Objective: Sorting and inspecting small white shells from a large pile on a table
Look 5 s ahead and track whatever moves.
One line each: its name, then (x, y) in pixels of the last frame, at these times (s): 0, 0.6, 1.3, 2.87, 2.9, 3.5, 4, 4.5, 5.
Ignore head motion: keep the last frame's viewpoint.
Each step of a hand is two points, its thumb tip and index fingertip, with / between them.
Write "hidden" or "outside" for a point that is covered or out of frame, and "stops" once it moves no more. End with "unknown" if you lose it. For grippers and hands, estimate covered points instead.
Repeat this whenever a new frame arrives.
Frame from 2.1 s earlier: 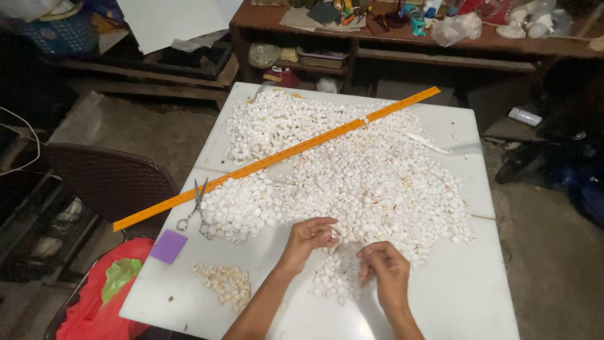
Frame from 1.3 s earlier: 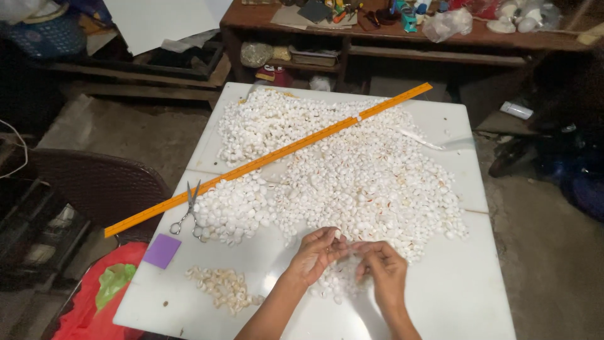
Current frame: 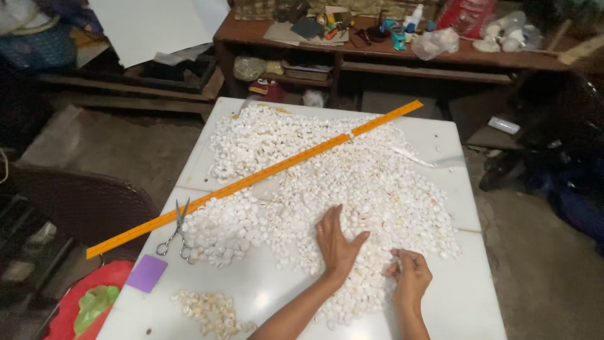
left hand: (367, 232)/(340, 207) (370, 214)/(375, 199) (315, 237)/(320, 233) (219, 309)/(216, 313) (221, 308)/(217, 313) (312, 302)/(317, 295) (298, 279)/(301, 273) (312, 234)/(316, 234) (295, 227)/(301, 229)
right hand: (403, 252)/(400, 256) (396, 236)/(395, 241) (385, 249)/(382, 255) unknown

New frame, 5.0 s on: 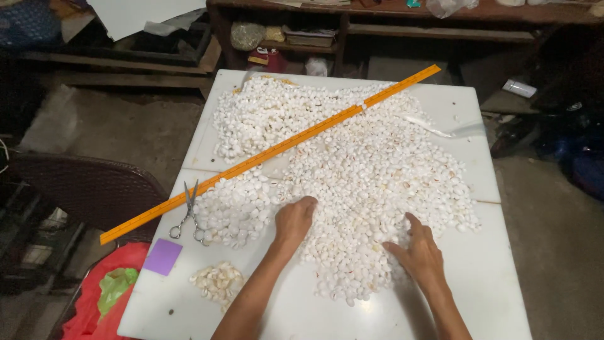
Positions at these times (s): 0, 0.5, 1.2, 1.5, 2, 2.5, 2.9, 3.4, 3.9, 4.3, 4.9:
handful of cream shells: hidden hidden (326, 220) hidden hidden hidden (314, 252) (332, 263) (351, 275) (341, 278) (308, 252)
left hand: (309, 206)/(315, 207) (319, 204)/(322, 210) (332, 210)/(339, 215) (361, 225)/(353, 222) (365, 244)/(368, 245) (370, 244)/(368, 244) (327, 232)/(327, 249) (364, 263)/(363, 270) (355, 247)/(365, 260) (353, 252)/(352, 266) (311, 226)/(312, 243)
right hand: (385, 243)/(408, 215) (382, 241)/(407, 215) (382, 242)/(406, 215) (388, 246)/(406, 220) (397, 248)/(409, 224) (370, 211)/(384, 194) (380, 258)/(382, 250) (391, 285)/(386, 287) (380, 263)/(373, 257) (359, 217)/(366, 224) (412, 222)/(422, 213)

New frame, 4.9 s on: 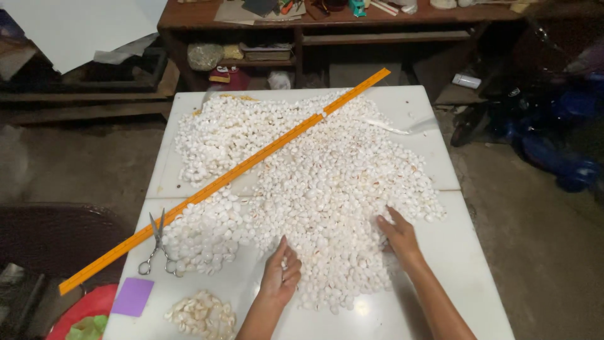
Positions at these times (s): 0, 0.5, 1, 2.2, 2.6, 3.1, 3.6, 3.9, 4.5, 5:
handful of cream shells: (284, 264) (290, 252) hidden hidden hidden hidden hidden hidden hidden hidden
left hand: (284, 237)/(287, 254) (287, 225)/(297, 237) (304, 206)/(312, 207) (312, 213)/(318, 213) (324, 172)/(328, 168) (321, 186)/(323, 182) (302, 185)/(303, 178) (332, 185)/(330, 183) (299, 199)/(303, 209) (304, 216)/(308, 214)
right hand: (380, 219)/(390, 209) (314, 202)/(322, 178) (385, 198)/(386, 188) (351, 219)/(352, 217) (371, 206)/(365, 203) (351, 176)/(347, 172) (333, 158)/(334, 155) (350, 145)/(350, 151) (358, 180)/(357, 181) (337, 196)/(333, 195)

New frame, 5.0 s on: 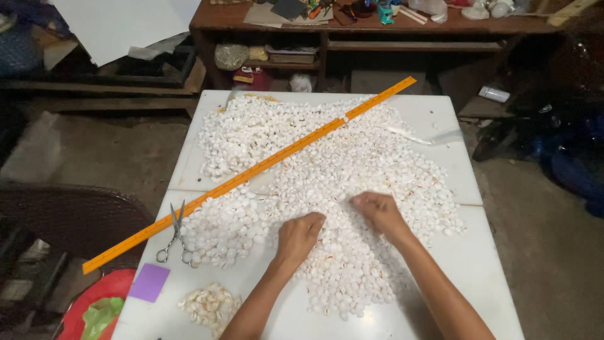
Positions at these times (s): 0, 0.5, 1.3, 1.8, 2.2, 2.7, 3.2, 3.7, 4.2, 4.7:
left hand: (319, 220)/(323, 219) (327, 217)/(327, 218) (322, 209)/(325, 208) (312, 222)/(321, 224) (344, 240)/(351, 238) (285, 267)/(283, 293) (282, 302)/(274, 331) (300, 302)/(291, 318) (329, 300)/(314, 311) (340, 310)/(324, 308)
right hand: (355, 202)/(350, 201) (343, 224)/(343, 215) (393, 210)/(390, 205) (376, 191)/(376, 196) (340, 241)/(339, 244) (320, 282)/(312, 273) (326, 207)/(319, 190) (290, 257)/(285, 255) (315, 211)/(306, 202) (375, 284)/(396, 246)

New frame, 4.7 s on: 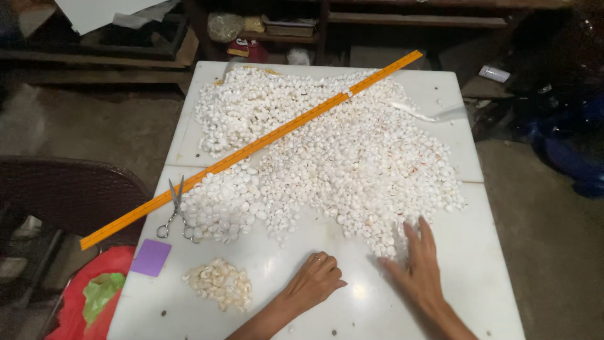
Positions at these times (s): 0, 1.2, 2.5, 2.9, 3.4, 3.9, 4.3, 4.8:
left hand: (346, 282)/(331, 281) (358, 206)/(352, 202) (311, 187)/(309, 180) (311, 179)/(307, 179) (305, 175)/(305, 173) (298, 173)/(300, 172) (301, 177)/(306, 176) (312, 181)/(308, 177)
right hand: (382, 256)/(403, 220) (419, 255)/(418, 258) (312, 269)/(315, 267) (337, 210)/(327, 197) (318, 186)/(315, 177) (320, 182)/(316, 181) (329, 181)/(332, 181) (368, 175)/(370, 171)

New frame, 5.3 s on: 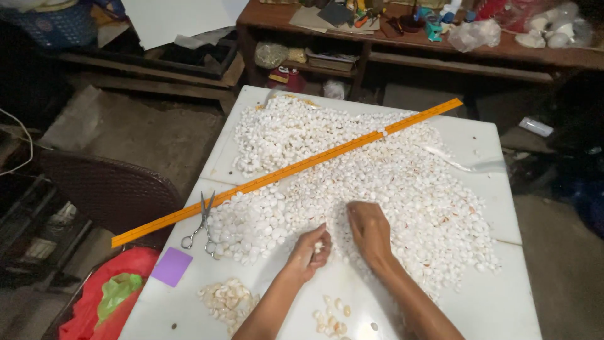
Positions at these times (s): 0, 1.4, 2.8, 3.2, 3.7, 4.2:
handful of small pale shells: (318, 247) (316, 251) hidden hidden hidden (291, 219)
left hand: (325, 224)/(327, 239) (320, 231)/(331, 234) (312, 184)/(312, 179) (295, 175)/(298, 181) (297, 189)/(301, 191) (288, 193)/(301, 207)
right hand: (349, 214)/(345, 208) (353, 209)/(359, 208) (331, 181)/(328, 176) (310, 175)/(310, 171) (345, 180)/(347, 179) (310, 206)/(308, 201)

